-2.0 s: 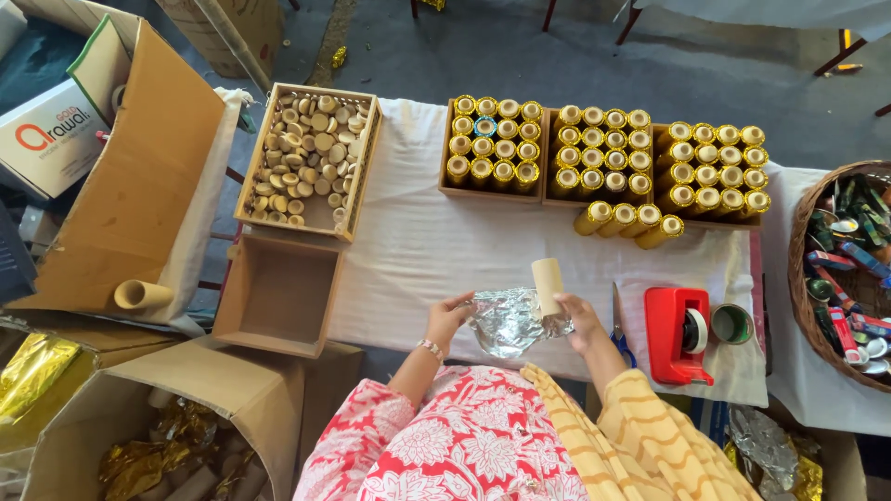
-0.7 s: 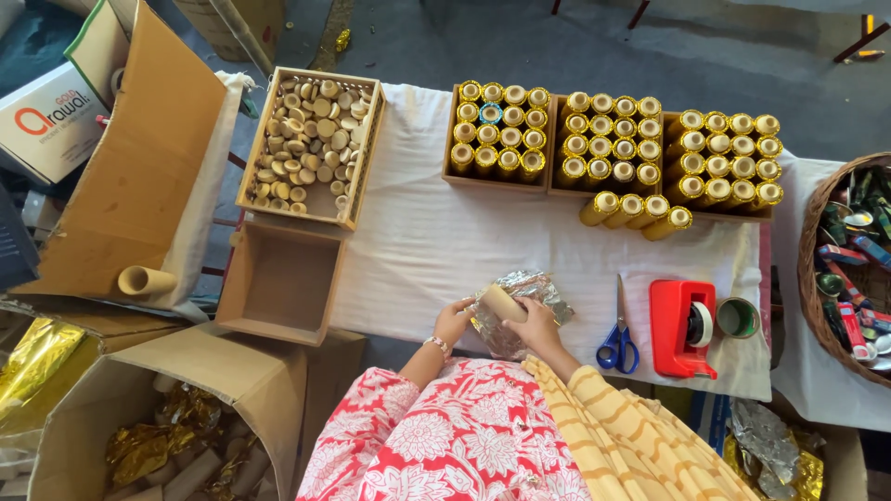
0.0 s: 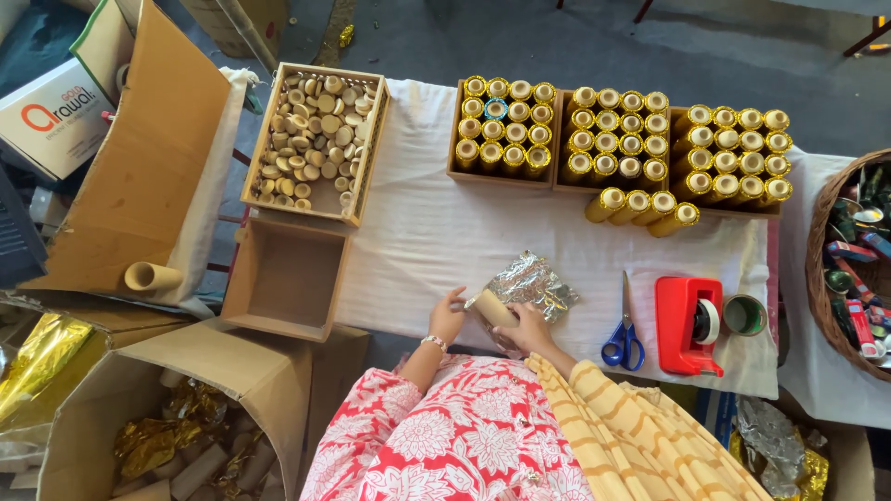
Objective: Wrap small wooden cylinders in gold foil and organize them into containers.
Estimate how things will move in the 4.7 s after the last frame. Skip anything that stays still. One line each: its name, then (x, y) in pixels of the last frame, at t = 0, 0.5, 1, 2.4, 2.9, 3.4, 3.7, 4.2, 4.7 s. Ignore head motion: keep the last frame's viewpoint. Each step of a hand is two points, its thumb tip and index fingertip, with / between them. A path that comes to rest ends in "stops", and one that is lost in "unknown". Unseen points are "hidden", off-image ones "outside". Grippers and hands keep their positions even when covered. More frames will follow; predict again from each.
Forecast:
gold and silver foil sheet: (526, 291) (527, 292) (522, 278) (523, 273) (526, 283) (524, 281) (526, 289) (523, 287) (520, 280)
left hand: (462, 312)/(465, 286) (478, 310)/(493, 297) (476, 319)/(485, 295) (491, 324)/(501, 298) (479, 336)/(498, 299) (480, 323)/(491, 301) (482, 321)/(493, 298) (483, 320)/(487, 299) (485, 315)/(490, 292)
right hand: (495, 330)/(507, 305) (493, 337)/(506, 297) (501, 330)/(524, 282) (512, 323)/(521, 290) (513, 331)/(520, 306) (512, 326)/(519, 304) (509, 334)/(516, 300) (516, 325)/(519, 301) (520, 322)/(519, 300)

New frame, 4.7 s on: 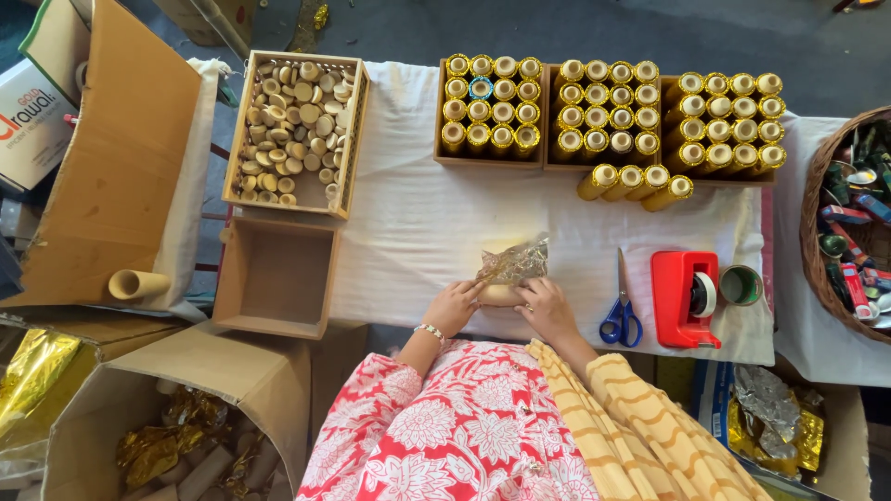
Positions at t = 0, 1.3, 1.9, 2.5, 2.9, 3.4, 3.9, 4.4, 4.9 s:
right hand: (516, 310)/(513, 288) (515, 302)/(510, 285) (515, 303)/(511, 287) (517, 300)/(517, 284) (548, 302)/(547, 294) (539, 313)/(555, 294) (545, 303)/(547, 297) (552, 297)/(554, 297) (553, 296)/(554, 298)

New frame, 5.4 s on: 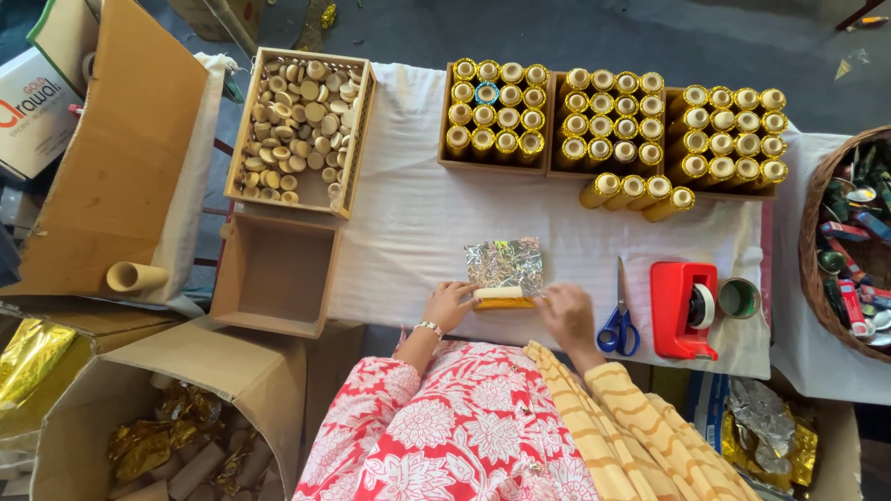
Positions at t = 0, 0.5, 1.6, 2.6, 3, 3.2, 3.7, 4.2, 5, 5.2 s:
cardboard tube: (497, 292) (491, 289) (487, 288) (484, 286) (487, 283) (486, 282) (485, 273) (485, 263) (493, 280) (493, 273)
gold and silver foil sheet: (504, 269) (500, 267) (493, 277) (485, 276) (487, 276) (485, 276) (484, 271) (485, 263) (493, 280) (493, 273)
left hand: (480, 300)/(479, 286) (477, 293)/(477, 285) (464, 281)/(466, 271) (470, 287)/(464, 272) (472, 292)/(469, 273) (472, 286)/(470, 271) (470, 270)/(460, 256) (473, 277)/(471, 254) (474, 293)/(480, 276) (473, 276)/(475, 266)
right hand: (541, 299)/(545, 292) (507, 311)/(504, 291) (502, 306)/(498, 282) (500, 298)/(496, 274) (502, 292)/(499, 270) (504, 285)/(500, 270) (501, 287)/(500, 265) (501, 276)/(500, 252) (507, 290)/(505, 267) (506, 272)/(506, 255)

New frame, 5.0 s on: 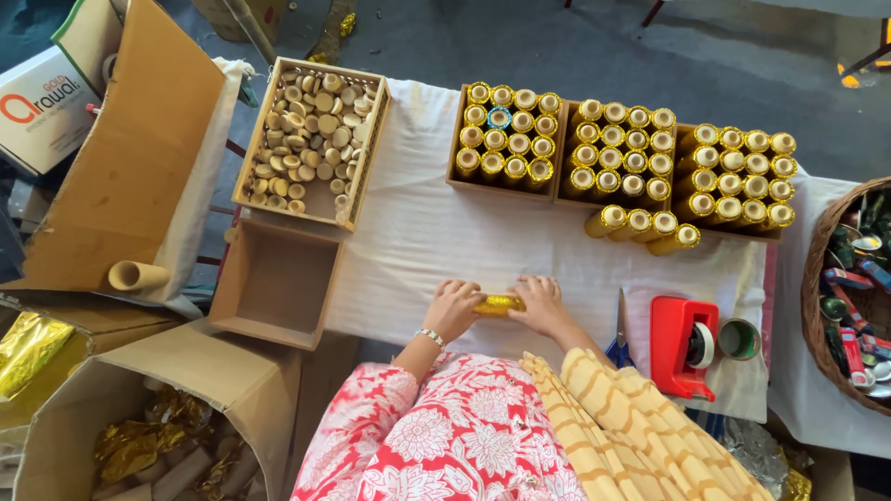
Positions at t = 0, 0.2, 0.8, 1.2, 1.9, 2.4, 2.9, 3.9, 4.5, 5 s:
cardboard tube: (497, 303) (497, 296) (491, 289) (493, 302) (500, 298) (501, 299) (502, 299) (503, 299) (512, 296) (513, 294)
gold and silver foil sheet: (497, 303) (497, 296) (491, 289) (493, 302) (500, 298) (501, 299) (502, 299) (503, 299) (515, 296) (516, 295)
right hand: (510, 314)/(510, 290) (510, 296)/(511, 279) (509, 304)/(504, 283) (512, 315)/(503, 297) (515, 310)/(509, 298) (521, 310)/(510, 297) (520, 309)/(510, 297) (520, 311)/(510, 298) (569, 332)/(578, 318) (696, 373)/(699, 371)

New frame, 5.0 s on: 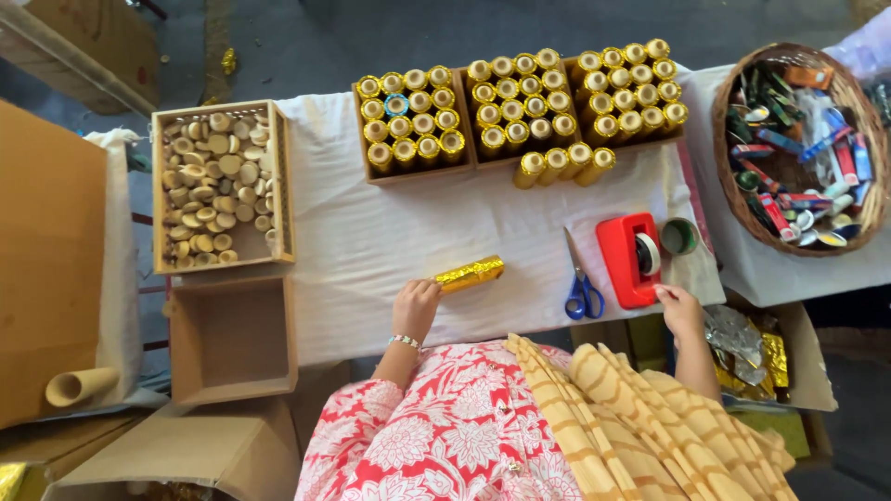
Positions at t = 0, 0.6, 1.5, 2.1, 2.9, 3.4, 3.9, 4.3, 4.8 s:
piece of clear tape: hidden (660, 294) (671, 309) (667, 317) (472, 284) (460, 283) (458, 282) hidden hidden
right hand: (658, 288)/(660, 285) (667, 286)/(666, 285) (669, 312)/(679, 307) (655, 326)/(665, 322) (473, 285)/(470, 282) (458, 283)/(463, 276) (458, 281)/(469, 278) (457, 279)/(471, 284) (465, 285)/(481, 289)

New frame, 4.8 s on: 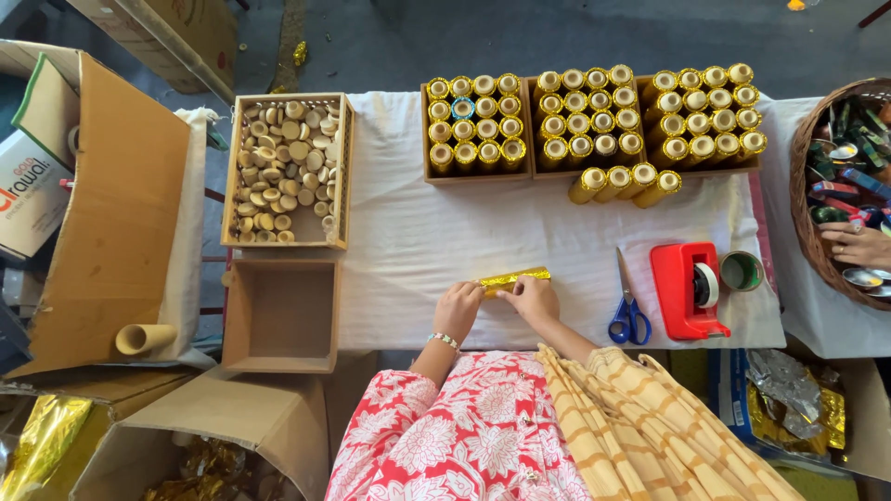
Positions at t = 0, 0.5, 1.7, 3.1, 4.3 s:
cardboard tube: (511, 281) (509, 282) (486, 291) (492, 292) (472, 294)
gold and silver foil sheet: (512, 280) (511, 282) (486, 291) (492, 292) (472, 294)
left hand: (479, 297)/(481, 292) (491, 299)/(483, 272) (477, 300)/(475, 276) (496, 301)/(490, 288) (351, 248)/(339, 240)
right hand: (502, 293)/(518, 299) (537, 325)/(543, 326) (539, 320)/(542, 324) (505, 295)/(497, 289) (481, 308)/(482, 302)

